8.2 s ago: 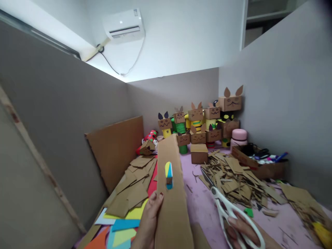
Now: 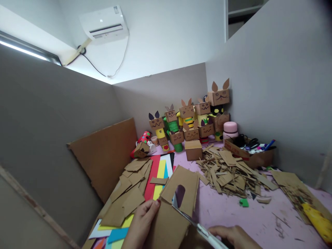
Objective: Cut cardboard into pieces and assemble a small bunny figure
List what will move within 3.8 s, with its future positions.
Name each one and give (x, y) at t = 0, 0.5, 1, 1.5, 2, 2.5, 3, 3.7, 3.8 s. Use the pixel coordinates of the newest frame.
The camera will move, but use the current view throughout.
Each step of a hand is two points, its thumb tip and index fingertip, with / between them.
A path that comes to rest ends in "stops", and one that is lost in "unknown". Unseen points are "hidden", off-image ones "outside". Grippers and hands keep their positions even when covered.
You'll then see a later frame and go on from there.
white-handled scissors: hidden hidden (214, 222) (221, 201) (221, 199) (218, 201) (214, 208) (217, 207) (218, 206)
cardboard panel with handle slot: (182, 190) (185, 186) (185, 186) (196, 193) (192, 193) (167, 168) (176, 175) (182, 177) (180, 176)
cut-off half of cardboard panel: (167, 227) (167, 227) (195, 225) stops
left hand: (161, 200)/(161, 214) (162, 202)/(163, 213) (171, 213)/(172, 221) (193, 191)/(188, 175) (190, 173)/(184, 166) (150, 179)/(150, 176) (160, 188)/(158, 186) (174, 193)/(166, 186) (173, 192)/(164, 185)

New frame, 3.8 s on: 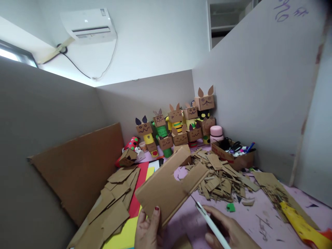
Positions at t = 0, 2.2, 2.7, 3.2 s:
white-handled scissors: (206, 218) (218, 201) (234, 197) (227, 196)
cardboard panel with handle slot: (168, 187) (168, 190) (195, 213) (179, 198)
left hand: (159, 207)/(151, 198) (164, 209)/(157, 208) (178, 223)/(177, 226) (169, 210)/(165, 201)
right hand: (205, 238)/(196, 213) (214, 203)/(208, 200) (220, 197)/(217, 194) (215, 200)/(212, 193)

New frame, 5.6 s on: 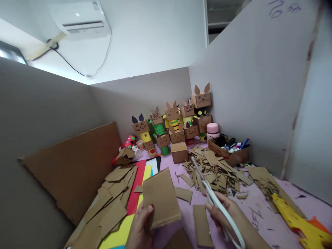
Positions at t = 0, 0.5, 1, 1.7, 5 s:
white-handled scissors: (213, 196) (217, 195) (213, 193) (224, 192) hidden
cardboard panel with handle slot: (161, 199) (184, 243) outside stops
short cardboard offcut: (183, 194) (183, 194) (187, 193) (199, 196) hidden
left hand: (154, 205)/(152, 196) outside (182, 197)/(185, 184) (197, 203)/(195, 189) (118, 230)/(117, 209)
right hand: (204, 202)/(201, 197) (207, 194)/(206, 192) (204, 199)/(205, 190) (215, 195)/(215, 188) unknown

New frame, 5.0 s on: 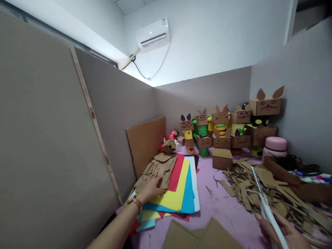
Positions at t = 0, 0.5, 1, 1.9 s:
white-handled scissors: hidden (261, 223) (252, 223) (273, 211)
cardboard panel with handle slot: (219, 237) outside (226, 243) (237, 213)
left hand: (165, 191)/(164, 177) outside/(219, 221) (220, 219)/(216, 197) outside/(205, 238)

